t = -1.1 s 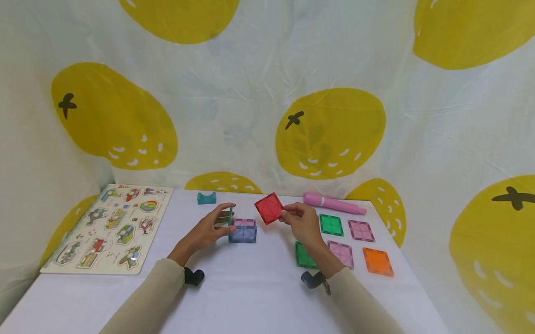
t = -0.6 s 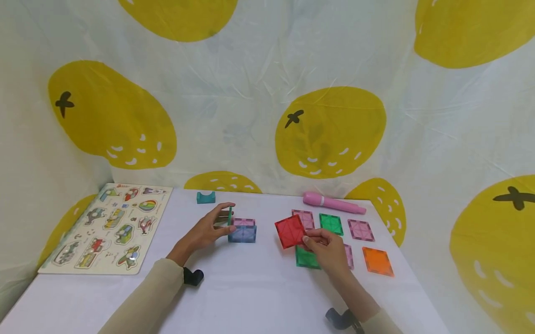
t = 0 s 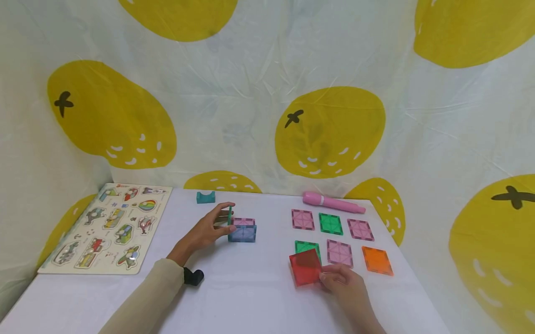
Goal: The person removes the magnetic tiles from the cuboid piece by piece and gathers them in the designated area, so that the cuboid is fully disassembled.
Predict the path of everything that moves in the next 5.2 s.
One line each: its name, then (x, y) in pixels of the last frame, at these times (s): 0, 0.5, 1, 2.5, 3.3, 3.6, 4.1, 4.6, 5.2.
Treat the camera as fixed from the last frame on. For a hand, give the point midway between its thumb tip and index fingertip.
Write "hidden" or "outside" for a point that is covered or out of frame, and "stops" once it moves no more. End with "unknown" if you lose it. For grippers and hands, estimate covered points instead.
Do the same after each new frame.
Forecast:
red square magnetic tile: (306, 267) (317, 284) (311, 288) stops
blue square magnetic tile: (242, 234) (242, 234) (242, 234) (242, 234) (243, 235) (244, 235) (248, 233) (265, 227) (305, 245)
right hand: (327, 273) (335, 288) (334, 295) (265, 234) (255, 228) (256, 229) (264, 228) (283, 227) (327, 246)

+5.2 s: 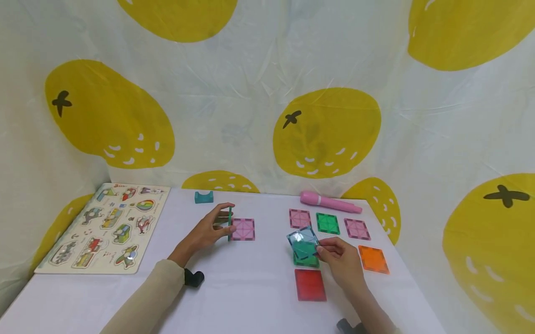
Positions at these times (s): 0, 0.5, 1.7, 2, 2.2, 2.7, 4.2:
blue square magnetic tile: (303, 243) (337, 269) (346, 292) stops
green square magnetic tile: (230, 224) (230, 224) (230, 224) (226, 224) (223, 224) (219, 228) (239, 250)
pink square magnetic tile: (242, 229) (242, 229) (242, 229) (242, 229) (242, 229) (242, 229) (277, 231)
left hand: (239, 217) (239, 218) (239, 218) (232, 218) (225, 221) (216, 231) (241, 254)
right hand: (325, 245) (358, 275) (365, 284) (334, 263) (310, 251) (262, 234) (283, 235)

